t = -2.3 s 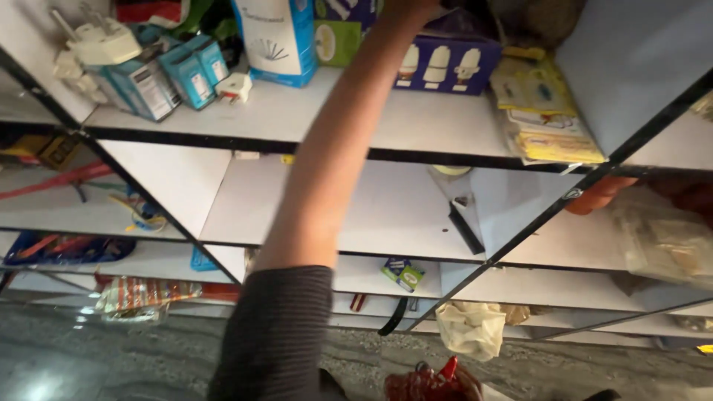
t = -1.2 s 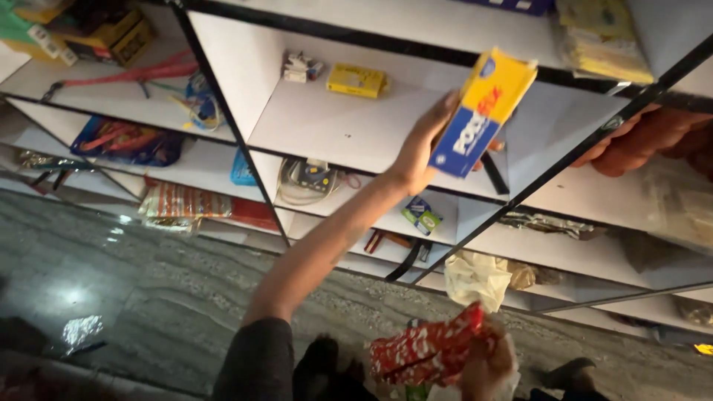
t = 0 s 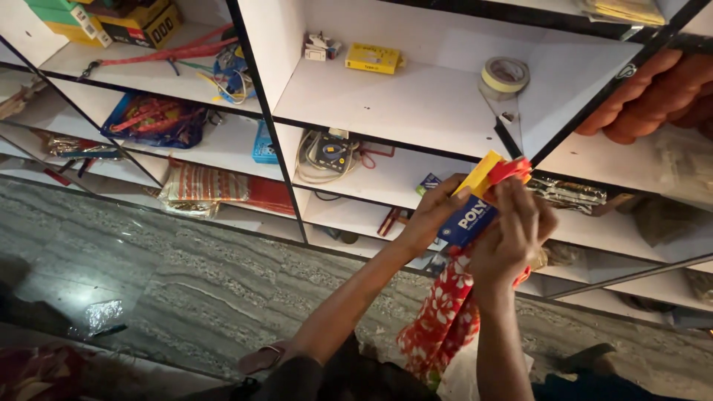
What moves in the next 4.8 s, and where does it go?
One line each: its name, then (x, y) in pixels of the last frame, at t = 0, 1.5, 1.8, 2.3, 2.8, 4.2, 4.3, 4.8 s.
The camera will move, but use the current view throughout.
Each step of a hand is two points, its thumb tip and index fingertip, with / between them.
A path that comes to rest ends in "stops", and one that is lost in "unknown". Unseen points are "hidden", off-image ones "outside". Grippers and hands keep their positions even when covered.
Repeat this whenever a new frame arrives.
yellow and blue Polyfix box: (477, 200) (472, 202) (459, 204) (446, 196) (456, 209) (441, 206) (444, 211) (447, 216)
red and white floral cloth: (448, 306) (422, 271) (417, 296) (402, 291) (417, 281) (408, 295) (408, 292) (412, 287)
left hand: (465, 192)/(478, 185) (438, 193)/(457, 210) (423, 190)/(451, 198) (416, 186)/(440, 191) (438, 210)/(451, 198) (425, 199)/(433, 182) (429, 203)/(438, 189) (443, 226)/(438, 204)
right hand: (506, 213)/(495, 188) (463, 229)/(455, 216) (462, 229)/(460, 216) (427, 246)/(425, 237) (466, 224)/(458, 209) (429, 262)/(423, 257) (437, 260)/(432, 251) (476, 230)/(478, 213)

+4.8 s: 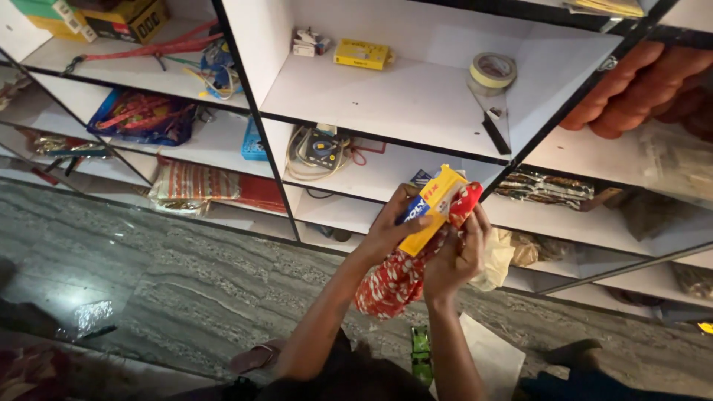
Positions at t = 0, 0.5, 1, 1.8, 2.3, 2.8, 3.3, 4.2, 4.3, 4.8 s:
yellow and blue Polyfix box: (432, 208) (433, 205) (430, 201) (429, 189) (424, 189) (423, 195) (424, 198) (429, 206) (428, 196) (421, 191)
left hand: (428, 217)/(424, 197) (405, 201)/(428, 202) (401, 195)/(428, 202) (402, 189)/(422, 184) (398, 187)/(418, 185) (391, 185)/(416, 191) (396, 192)/(416, 201) (400, 199)/(420, 207) (397, 197)/(419, 204) (390, 194)/(413, 194)
right hand: (461, 222)/(462, 205) (447, 224)/(444, 206) (454, 221)/(452, 201) (412, 243)/(409, 227) (414, 230)/(409, 215) (437, 218)/(435, 199) (448, 219)/(438, 197) (446, 230)/(437, 204) (431, 235)/(420, 213) (415, 235)/(408, 222)

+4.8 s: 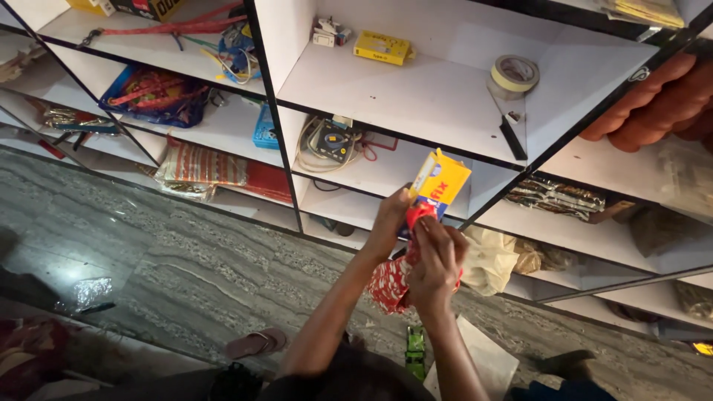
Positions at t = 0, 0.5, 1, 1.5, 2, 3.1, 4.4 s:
yellow and blue Polyfix box: (436, 192) (437, 205) (437, 210) (429, 189) (425, 186) (438, 199) (445, 209)
red and white floral cloth: (393, 280) (397, 289) (407, 271) (386, 286) (389, 279) (402, 281) (404, 286)
left hand: (404, 192)/(426, 194) (422, 207)/(433, 197) (413, 206)/(431, 204) (393, 189)/(419, 195) (387, 185)/(416, 185) (405, 195)/(428, 205) (419, 205)/(438, 207)
right hand: (427, 235)/(421, 221) (441, 236)/(439, 219) (461, 229)/(456, 206) (420, 252)/(408, 234) (419, 265)/(409, 237) (445, 260)/(441, 231) (454, 248)/(449, 222)

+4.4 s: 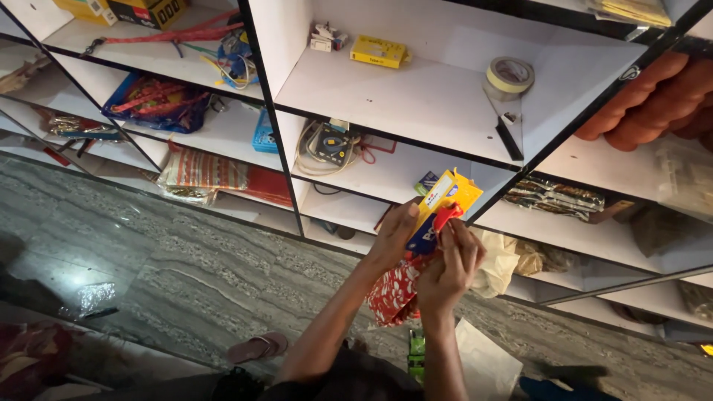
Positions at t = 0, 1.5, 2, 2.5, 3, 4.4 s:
yellow and blue Polyfix box: (441, 211) (432, 192) (408, 153) (387, 86) (373, 98) (410, 84)
red and white floral cloth: (400, 287) (387, 281) (378, 223) (360, 133) (336, 120) (379, 127)
left hand: (414, 207)/(435, 209) (414, 195)/(426, 186) (392, 155)/(406, 149) (373, 81)/(387, 85) (364, 85)/(373, 93) (390, 77)/(411, 86)
right hand: (450, 249)/(445, 224) (438, 227)/(436, 204) (419, 179)/(417, 161) (396, 105)/(395, 78) (382, 84)/(377, 57) (404, 100)/(400, 86)

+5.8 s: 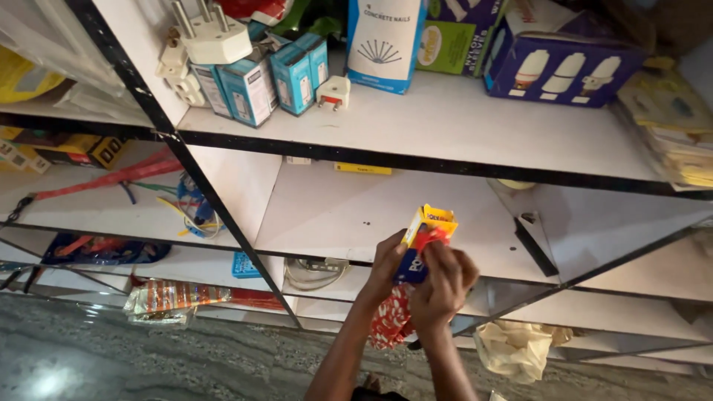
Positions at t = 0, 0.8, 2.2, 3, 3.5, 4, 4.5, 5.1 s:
yellow and blue Polyfix box: (424, 243) (438, 366) outside outside outside outside outside outside
red and white floral cloth: (393, 315) outside outside outside outside outside outside outside
left hand: (402, 244)/(422, 233) (420, 383)/(433, 349) outside outside outside outside outside outside
right hand: (436, 267)/(433, 245) outside/(472, 376) outside outside outside outside outside outside

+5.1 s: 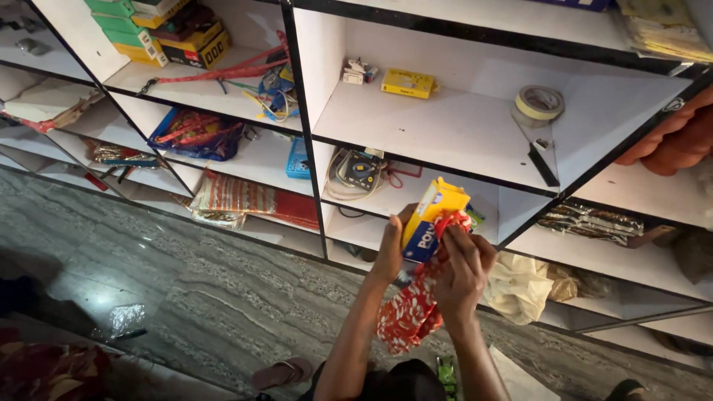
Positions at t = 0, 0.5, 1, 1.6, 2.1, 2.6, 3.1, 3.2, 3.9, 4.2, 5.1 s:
yellow and blue Polyfix box: (433, 221) (441, 219) (424, 217) (423, 229) (428, 226) (431, 222) (433, 218) (440, 232) (448, 238) (435, 230) (423, 213)
red and white floral cloth: (416, 303) (413, 284) (400, 298) (430, 290) (440, 295) (408, 297) (408, 297) (408, 310) (415, 302) (409, 301) (403, 287)
left hand: (388, 216)/(428, 204) (398, 220)/(434, 214) (397, 230)/(419, 205) (425, 243)/(427, 213) (430, 245)/(426, 213) (420, 228)/(421, 200) (420, 225)/(427, 200) (428, 234)/(434, 206) (442, 254)/(447, 215) (435, 241)/(428, 208) (397, 217)/(426, 221)
right hand: (446, 250)/(437, 238) (420, 249)/(425, 227) (412, 262)/(409, 250) (481, 250)/(460, 229) (501, 244)/(486, 243) (445, 255)/(438, 248) (434, 268)/(426, 258) (450, 254)/(444, 244) (460, 250)/(459, 237) (448, 264)/(446, 250) (434, 266)/(416, 244)

